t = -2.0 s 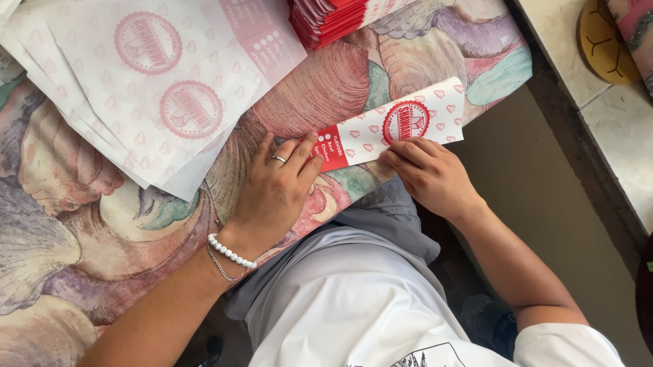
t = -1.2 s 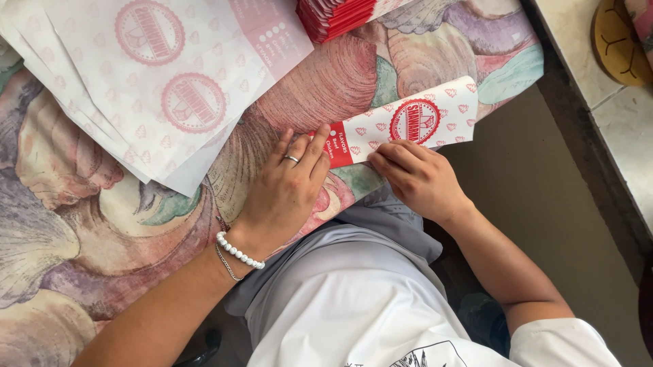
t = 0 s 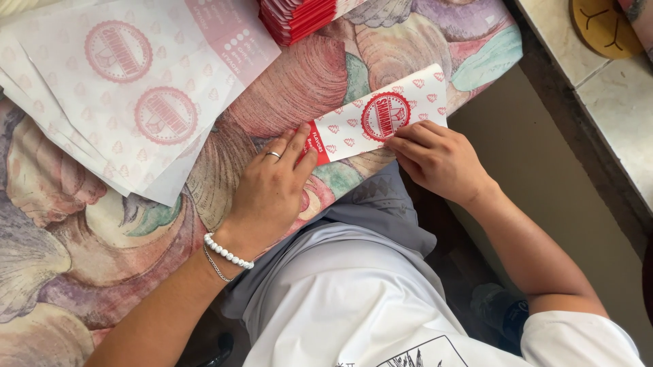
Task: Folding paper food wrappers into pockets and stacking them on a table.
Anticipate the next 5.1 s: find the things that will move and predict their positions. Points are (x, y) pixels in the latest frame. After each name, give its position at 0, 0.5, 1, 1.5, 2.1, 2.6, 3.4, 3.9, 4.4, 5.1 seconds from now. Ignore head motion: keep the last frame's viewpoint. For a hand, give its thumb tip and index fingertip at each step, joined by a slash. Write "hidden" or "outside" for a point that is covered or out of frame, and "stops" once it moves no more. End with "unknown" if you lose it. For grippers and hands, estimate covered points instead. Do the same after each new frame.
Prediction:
folded red and white paper wrapper: (364, 122) (371, 118) (362, 123) (357, 112) (354, 113) (353, 111) (355, 112) (355, 111) (361, 106) (351, 113)
left hand: (298, 178)/(312, 153) (300, 170)/(309, 159) (299, 183)/(323, 155) (299, 181)/(318, 157) (296, 160)/(313, 157) (306, 169)/(331, 156) (305, 161)/(320, 146) (301, 159)/(323, 139) (309, 162)/(338, 136) (325, 185)/(344, 140)
right hand: (395, 148)/(390, 144) (318, 132)/(324, 133) (437, 65)/(419, 67) (378, 143)/(368, 143) (404, 133)/(399, 130) (369, 145)/(363, 143) (402, 133)/(401, 128) (403, 132)/(403, 126) (338, 116)/(327, 110) (402, 131)/(386, 129)

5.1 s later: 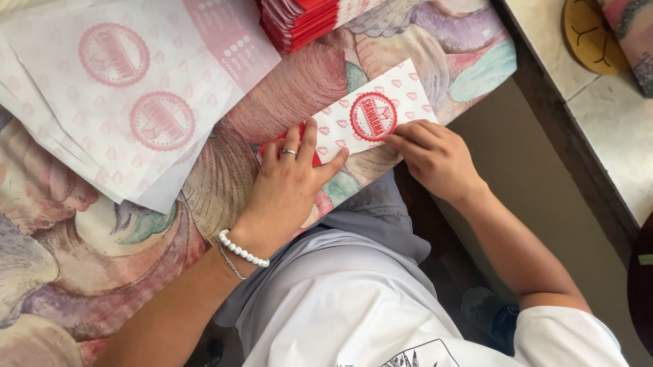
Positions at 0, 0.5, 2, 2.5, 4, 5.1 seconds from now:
folded red and white paper wrapper: (352, 122) (352, 122) outside outside stops
bunch of unfolded pale pink wrapper sheets: (135, 88) (135, 88) (135, 88) (135, 88) (147, 95) (113, 107)
left hand: (324, 193)/(344, 149) (304, 171)/(318, 158) (335, 11)/outside (252, 97)/(209, 48) (124, 207)/(93, 177) (19, 218)/outside
right hand: (401, 141)/(386, 139) (416, 145)/(397, 135) (459, 64)/(451, 52) (441, 48)/(438, 37) (174, 113)/(186, 84) (132, 146)/(102, 139)

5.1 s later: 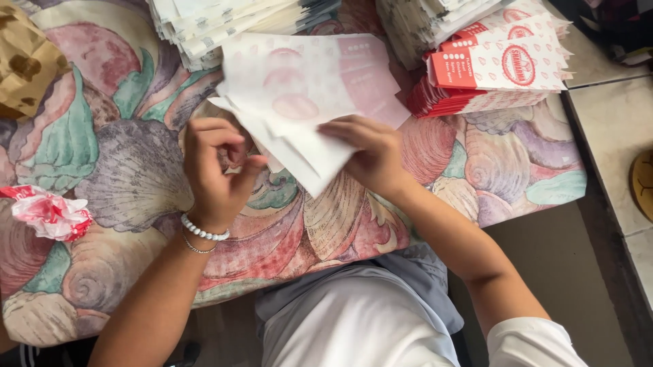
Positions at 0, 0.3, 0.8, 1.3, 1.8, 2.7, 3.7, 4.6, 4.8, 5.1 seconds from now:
bunch of unfolded pale pink wrapper sheets: (306, 110) (356, 180) (416, 163) (425, 181) (447, 166) (448, 167) (455, 160) (469, 162) (468, 161) (460, 158)
left hand: (259, 157)/(239, 139) (279, 175)/(290, 155) (350, 167)/(350, 137) (375, 173)/(366, 146) (395, 166)/(381, 150) (389, 149)/(386, 147) (398, 155)/(393, 147) (394, 158)/(390, 148) (399, 157)/(392, 144) (385, 159)/(386, 156)
right hand: (323, 140)/(318, 128) (354, 266)/(341, 228) (473, 184)/(537, 149) (478, 203)/(549, 161) (490, 199)/(545, 165) (489, 193)/(540, 166) (494, 183)/(540, 164) (505, 145)/(540, 121) (500, 139)/(513, 130) (507, 139)/(506, 142)

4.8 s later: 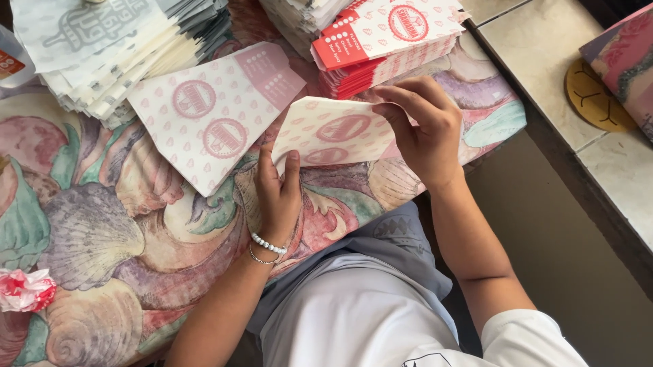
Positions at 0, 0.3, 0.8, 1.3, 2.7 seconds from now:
bunch of unfolded pale pink wrapper sheets: (345, 133) (343, 132) (355, 186) (348, 199) (345, 185)
left hand: (294, 148)/(289, 137) (292, 153)/(296, 149) (308, 200)/(299, 181) (295, 148)/(298, 147) (297, 168)/(273, 137)
right hand: (372, 102)/(376, 90) (376, 101)/(375, 103) (371, 117)/(370, 122) (334, 143)/(335, 144) (353, 138)/(352, 134)

